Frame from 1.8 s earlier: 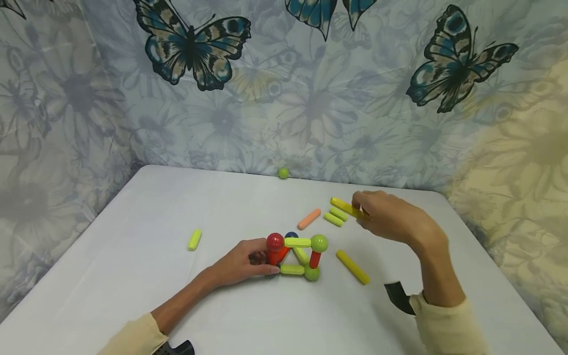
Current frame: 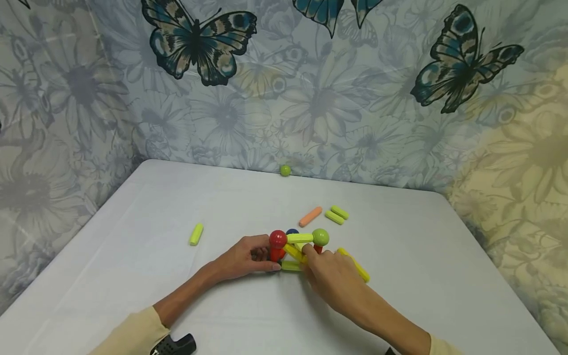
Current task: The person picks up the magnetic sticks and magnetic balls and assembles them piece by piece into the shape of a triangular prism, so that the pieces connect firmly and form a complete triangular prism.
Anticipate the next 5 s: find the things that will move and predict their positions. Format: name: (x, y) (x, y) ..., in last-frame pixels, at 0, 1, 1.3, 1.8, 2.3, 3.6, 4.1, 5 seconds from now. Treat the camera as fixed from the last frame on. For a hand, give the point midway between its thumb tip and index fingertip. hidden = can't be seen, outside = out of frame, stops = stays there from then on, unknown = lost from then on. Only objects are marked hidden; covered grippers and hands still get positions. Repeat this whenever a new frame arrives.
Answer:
magnetic stick-and-ball structure: (297, 251) (282, 245) (283, 250) (287, 245) stops
long yellow magnetic stick: (296, 253) (285, 242) (282, 239) (288, 232) stops
short lime magnetic stick: (334, 218) (334, 218) (334, 218) (334, 218) (334, 218) (334, 218) (343, 223) (332, 241)
left hand: (288, 262) (287, 255) (283, 248) (290, 238) (289, 237) (286, 240) stops
right hand: (313, 266) (291, 284) (310, 247) (309, 247) (309, 243) (351, 212) (344, 225) (336, 248)

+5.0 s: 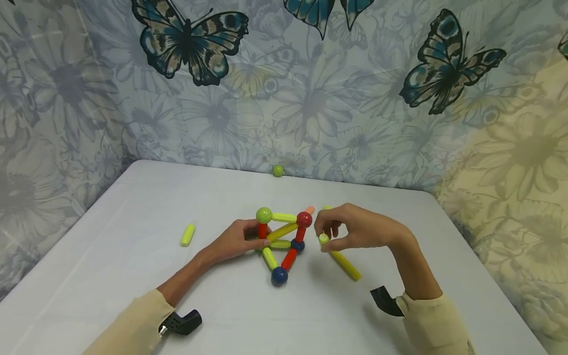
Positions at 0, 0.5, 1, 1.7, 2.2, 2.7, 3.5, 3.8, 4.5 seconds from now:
short lime magnetic stick: (324, 240) (284, 262) (282, 266) stops
green magnetic ball: (278, 171) (278, 171) (278, 171) (278, 171) (278, 171) (278, 171) (292, 181) (301, 174) (310, 230)
right hand: (327, 246) (291, 267) (288, 273) (289, 272) (303, 245) (293, 168) (297, 185) (304, 177) (315, 238)

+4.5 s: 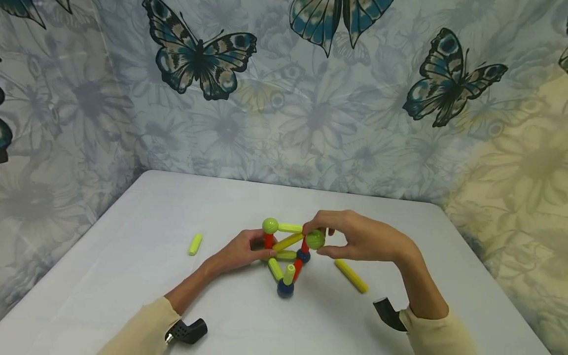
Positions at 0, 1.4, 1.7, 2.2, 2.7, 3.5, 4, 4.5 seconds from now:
short lime magnetic stick: (337, 222) (337, 222) (337, 222) (345, 227) (354, 230) (307, 245) (302, 246) (302, 243)
green magnetic ball: (315, 239) (292, 260) stops
right hand: (320, 246) (326, 234) (342, 222) (349, 232) (355, 239) (316, 251) (310, 254) (310, 237)

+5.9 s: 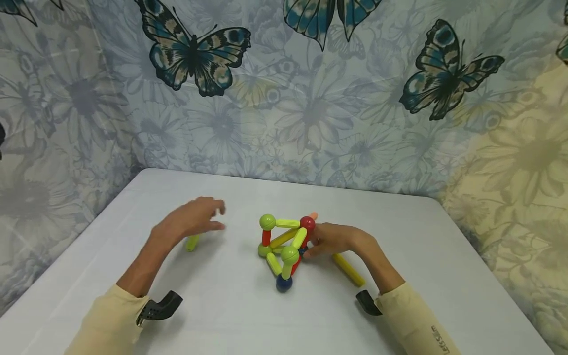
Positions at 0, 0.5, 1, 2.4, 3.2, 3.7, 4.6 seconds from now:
magnetic stick-and-ball structure: (286, 250) (286, 250) (286, 250) (285, 242) (285, 233) stops
long yellow magnetic stick: (349, 269) (349, 269) (349, 269) (349, 269) (331, 259) (286, 251) (285, 241)
short lime magnetic stick: (287, 271) (287, 271) (287, 271) (301, 259) (305, 242) hidden hidden
short lime magnetic stick: (299, 238) (299, 238) (299, 238) (297, 226) (293, 215) stops
short lime magnetic stick: (193, 243) (211, 233) (269, 235) (283, 237) (288, 230) stops
green magnetic ball: (290, 255) (290, 255) (290, 255) (304, 244) (307, 228) stops
left hand: (231, 229) (220, 239) (275, 237) (281, 257) stops
right hand: (319, 257) (318, 257) (318, 257) (326, 246) (341, 267) (302, 264) (305, 256)

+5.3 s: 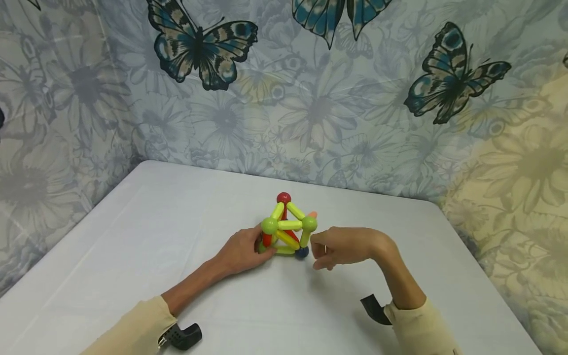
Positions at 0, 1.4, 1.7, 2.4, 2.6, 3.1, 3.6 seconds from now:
short lime magnetic stick: (304, 239) (267, 243) stops
short lime magnetic stick: (296, 211) (292, 231) stops
short lime magnetic stick: (290, 225) (281, 216) stops
green magnetic ball: (310, 224) (271, 231) stops
peach magnetic stick: (312, 215) (327, 231) (336, 233) (286, 256) (286, 251) (280, 242) (282, 241)
right hand: (323, 266) (333, 232) (351, 246) (300, 270) (298, 262) (293, 255) (297, 259)

